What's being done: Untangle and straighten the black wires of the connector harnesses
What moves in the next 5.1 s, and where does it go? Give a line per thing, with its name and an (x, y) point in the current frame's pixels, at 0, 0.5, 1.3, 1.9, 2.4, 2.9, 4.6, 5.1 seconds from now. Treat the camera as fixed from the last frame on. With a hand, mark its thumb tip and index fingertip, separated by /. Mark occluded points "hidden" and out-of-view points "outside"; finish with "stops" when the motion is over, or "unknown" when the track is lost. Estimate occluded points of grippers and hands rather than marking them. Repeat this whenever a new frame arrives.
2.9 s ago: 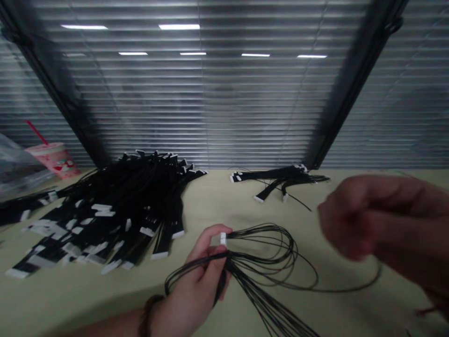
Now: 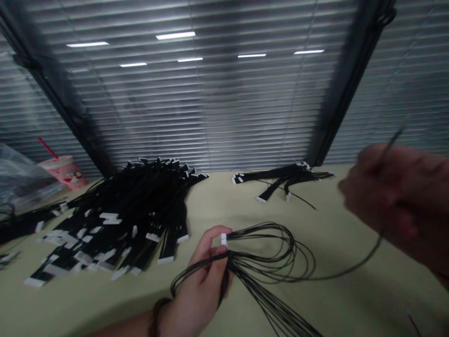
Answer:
black wire harness with white connectors: (237, 257) (242, 274) (234, 254) (237, 268) (236, 257) (236, 258) (237, 272) (239, 265)
left hand: (229, 242)/(228, 237) (229, 258)/(235, 251) (224, 243)/(226, 235) (222, 258)/(230, 248) (227, 243)/(226, 236) (233, 245)/(227, 237) (223, 259)/(232, 247) (229, 254)/(233, 246)
right hand: (316, 205)/(314, 226) (264, 265)/(264, 281) (301, 285)/(298, 307) (250, 279)/(249, 298) (323, 231)/(340, 256) (355, 176)/(318, 201) (255, 281)/(259, 308) (298, 255)/(300, 279)

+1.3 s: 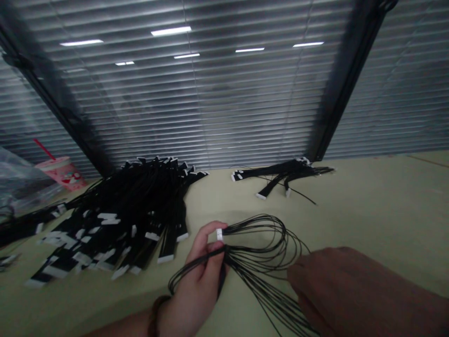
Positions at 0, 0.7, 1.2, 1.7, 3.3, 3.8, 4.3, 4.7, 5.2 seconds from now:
black wire harness with white connectors: (234, 252) (236, 265) (234, 255) (235, 256) (236, 269) (238, 262) (238, 262) (242, 274) (244, 280)
left hand: (223, 240)/(225, 233) (222, 256)/(229, 246) (226, 241)/(225, 234) (232, 243)/(227, 235) (223, 256)/(231, 245) (229, 251)/(232, 243) (228, 249)/(230, 241) (225, 262)/(233, 251) (233, 269)/(239, 258)
right hand: (301, 281)/(298, 302) (249, 275)/(249, 295) (322, 227)/(339, 252) (354, 169)/(317, 196) (254, 278)/(259, 304) (296, 251)/(299, 276) unknown

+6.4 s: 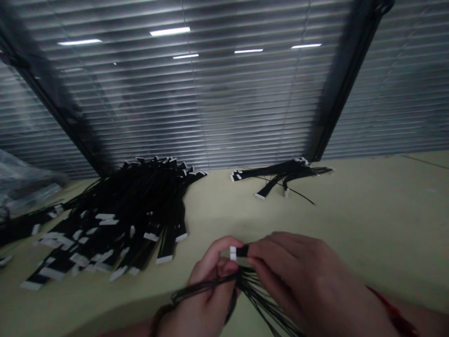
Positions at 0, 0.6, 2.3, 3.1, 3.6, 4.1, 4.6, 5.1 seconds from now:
black wire harness with white connectors: (244, 273) (233, 257) (238, 268) (239, 265) (232, 255) (233, 257) (235, 271) (241, 281)
left hand: (231, 260)/(238, 252) (223, 243)/(225, 234) unknown
right hand: (256, 260)/(256, 273) (275, 279)/(280, 300) (258, 284)/(253, 298) (261, 273)/(257, 286) (344, 185)/(319, 196) (341, 177)/(323, 205) (262, 273)/(267, 294) (258, 287)/(259, 301)

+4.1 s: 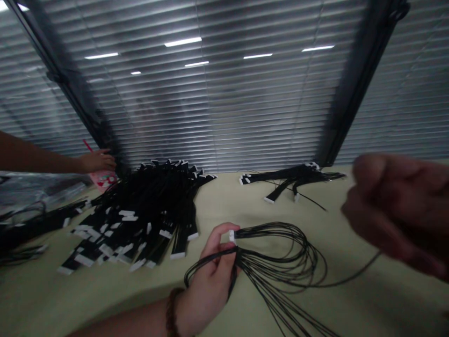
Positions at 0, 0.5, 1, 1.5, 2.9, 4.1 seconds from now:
black wire harness with white connectors: (243, 255) (245, 269) (251, 279) (253, 283) (252, 272) (254, 285)
left hand: (237, 241)/(235, 234) (234, 254)/(237, 244) (236, 263)/(242, 253) (241, 269)/(250, 256) (244, 255)/(250, 251) (243, 269)/(251, 265)
right hand: (350, 183)/(332, 209) (272, 271)/(276, 292) (268, 282)/(269, 298) (268, 272)/(267, 288) (267, 284)/(259, 287) (268, 287)/(264, 295)

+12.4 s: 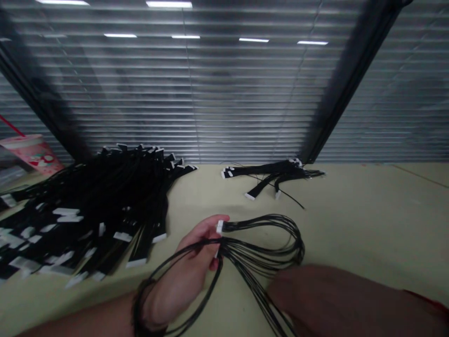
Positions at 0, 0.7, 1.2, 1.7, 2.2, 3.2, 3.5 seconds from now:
black wire harness with white connectors: (230, 246) (235, 258) (239, 263) (235, 257) (236, 258) (241, 269) (241, 273)
left hand: (227, 236)/(225, 219) (232, 242)/(235, 231) (240, 257)/(242, 241) (230, 244)/(236, 232) (238, 245)/(237, 233) (239, 256)/(243, 246) (243, 261)/(248, 252)
right hand: (277, 299)/(293, 322) (248, 273)/(247, 285) (252, 273)/(253, 287) (348, 203)/(322, 241) (309, 217)/(315, 236) (264, 262)/(265, 283) (252, 263)/(245, 276)

